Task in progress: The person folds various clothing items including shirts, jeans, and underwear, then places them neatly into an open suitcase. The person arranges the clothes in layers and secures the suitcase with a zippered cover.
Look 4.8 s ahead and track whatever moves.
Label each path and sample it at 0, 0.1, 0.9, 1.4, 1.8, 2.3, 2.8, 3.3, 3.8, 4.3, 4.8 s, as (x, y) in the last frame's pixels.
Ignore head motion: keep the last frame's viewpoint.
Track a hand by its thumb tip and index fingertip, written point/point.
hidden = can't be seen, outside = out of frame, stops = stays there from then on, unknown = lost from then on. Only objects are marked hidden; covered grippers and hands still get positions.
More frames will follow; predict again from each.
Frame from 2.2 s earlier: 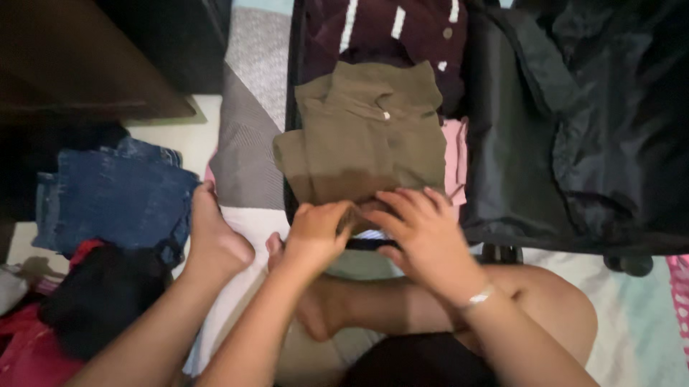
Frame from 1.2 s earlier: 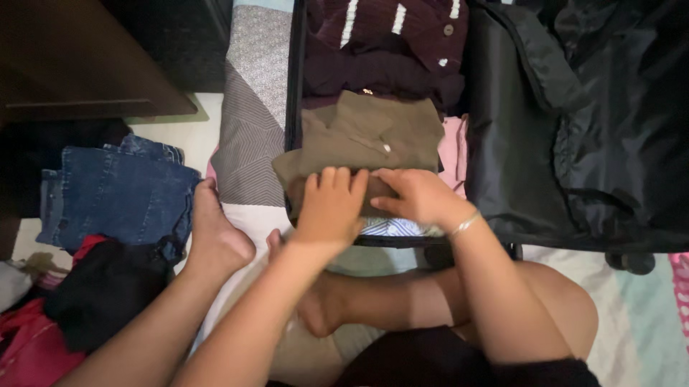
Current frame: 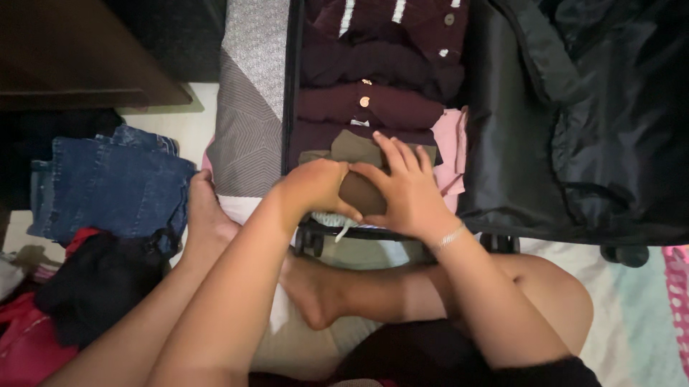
olive green shirt: (363, 181) (363, 180) (375, 163) (455, 90) (453, 78) (443, 65) (452, 57) (453, 64) (461, 60) (466, 61) (463, 54)
black suitcase divider flap: (517, 108) (517, 108) (517, 108) (517, 108) (517, 108) (517, 108) (517, 108) (517, 108) (517, 108) (541, 75) (537, 76)
left hand: (351, 222)/(338, 181) (355, 220)/(348, 176) (389, 153)/(348, 103) (419, 76)/(424, 37) (418, 73)/(415, 41) (414, 76)/(416, 40) (413, 79)/(415, 45) (408, 80)/(408, 46) (420, 69)/(419, 34) (456, 127)/(467, 78) (465, 107)/(478, 64)
right hand: (367, 219)/(353, 165) (363, 222)/(349, 164) (377, 202)/(388, 128) (466, 89)/(464, 66) (448, 87)/(480, 42) (434, 80)/(468, 37) (443, 69)/(464, 36) (434, 125)/(447, 71) (530, 77)/(570, 47) (579, 50)/(585, 41) (561, 30)/(567, 23)

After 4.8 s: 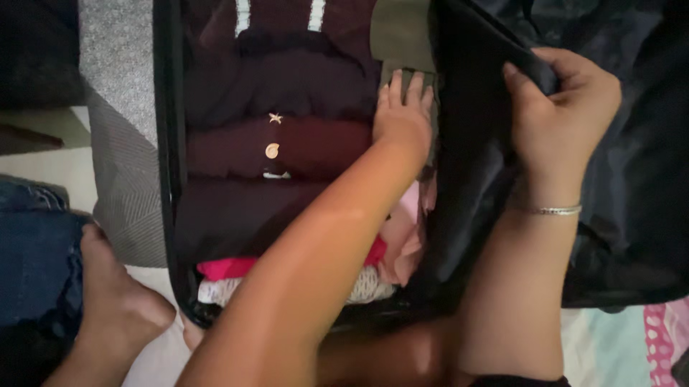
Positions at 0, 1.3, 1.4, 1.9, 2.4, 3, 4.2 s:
olive green shirt: (407, 75) (420, 92) (418, 92) (405, 76) (390, 89) stops
black suitcase divider flap: (490, 118) (485, 123) (487, 125) (488, 115) (433, 63) (469, 143) (469, 143)
left hand: (414, 140)/(426, 87) (401, 149)/(418, 54) (415, 131)/(431, 62) (411, 142)/(434, 89) (341, 154)/(357, 127) (287, 158)/(278, 114) (286, 211)/(269, 161)
right hand: (514, 70)/(522, 59) (528, 87)/(533, 64) (532, 88)/(537, 65) (523, 87)/(531, 66) (430, 118)/(438, 78) (300, 163)/(316, 114) (303, 208)/(326, 161)

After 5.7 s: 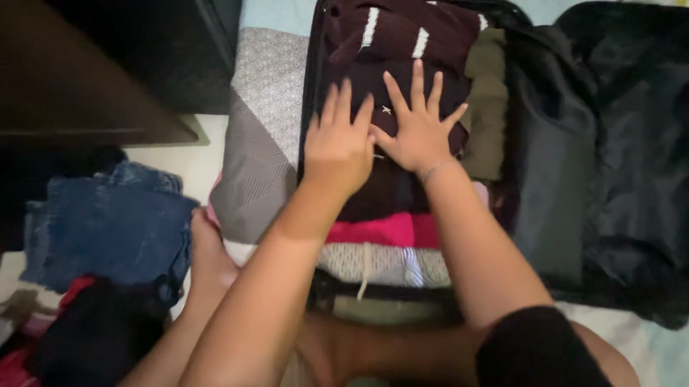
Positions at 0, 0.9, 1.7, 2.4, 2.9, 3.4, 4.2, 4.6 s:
folded blue denim jeans: (110, 228) (110, 228) (110, 228) (110, 228) (110, 228) (132, 234) (222, 261) (222, 330)
left hand: (373, 142)/(368, 98) (358, 135)/(354, 97) (369, 120)/(361, 93) (180, 257)/(155, 222) (180, 277)/(145, 253) (129, 297)/(134, 292) (131, 303)/(160, 297) (150, 359)/(153, 322)
right hand: (368, 131)/(386, 73) (367, 68)/(382, 28) (366, 84)/(390, 41) (352, 180)/(373, 140) (178, 310)/(144, 269) (166, 314)/(105, 282) (224, 371)/(197, 345) outside

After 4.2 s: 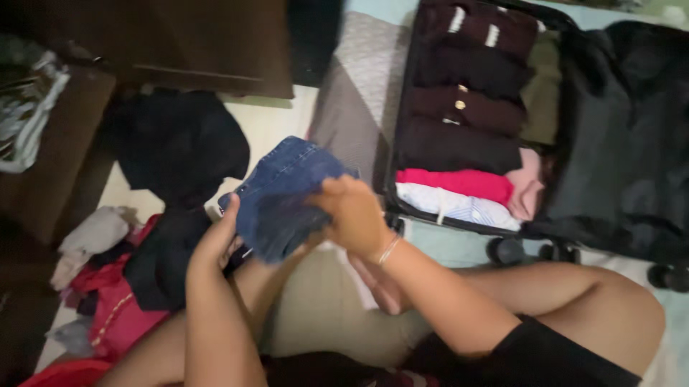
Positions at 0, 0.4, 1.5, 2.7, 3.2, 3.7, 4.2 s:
folded blue denim jeans: (289, 199) (288, 250) (502, 151) (496, 156) (494, 156) (484, 158) (492, 157)
left hand: (232, 200)/(245, 209) (256, 230)/(256, 208) (477, 144)/(459, 120) (502, 153)/(515, 109) (501, 153)/(506, 118) (493, 156)/(498, 124) (498, 157)/(507, 126)
right hand: (323, 232)/(309, 206) (337, 324)/(313, 288) (540, 155)/(525, 147) (501, 170)/(536, 142) (489, 181)/(523, 143) (469, 192)/(517, 142) (498, 185)/(548, 137)

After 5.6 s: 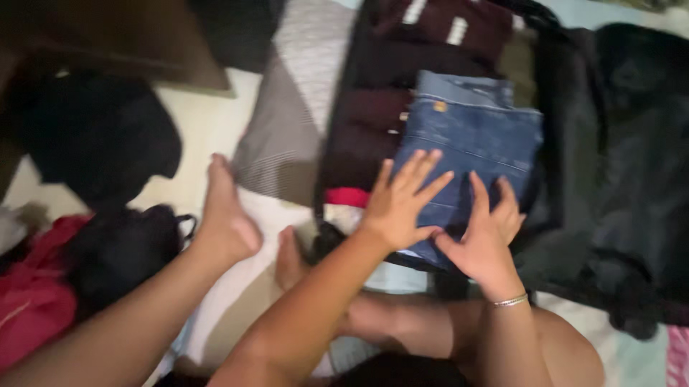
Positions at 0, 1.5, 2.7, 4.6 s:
folded blue denim jeans: (468, 167) hidden (483, 165) (483, 165)
dark folded shorts with buttons: (99, 134) (71, 151) (415, 178) (487, 88)
left hand: (435, 234)/(449, 173) (96, 181)/(72, 201) (381, 174)/(351, 147) unknown
right hand: (439, 233)/(470, 177) (151, 144)/(189, 128) (461, 197)/(438, 182) (524, 37)/(545, 22)

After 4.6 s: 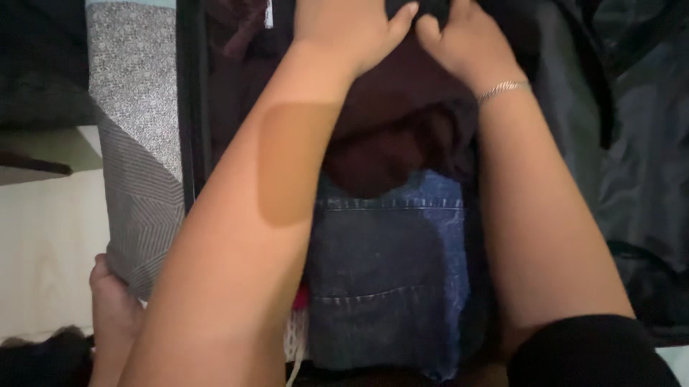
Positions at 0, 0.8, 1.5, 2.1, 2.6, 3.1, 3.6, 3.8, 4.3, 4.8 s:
dark folded shorts with buttons: (398, 97) (399, 81) (406, 68) (382, 68) (395, 59) (400, 59) (402, 62) (410, 61) (413, 57) (411, 66)
right hand: (427, 22)/outside (442, 75)/(443, 8) (456, 87)/(443, 12) (365, 29)/outside (373, 89)/(432, 38) (359, 27)/outside (332, 9)/outside (338, 12)/outside outside outside

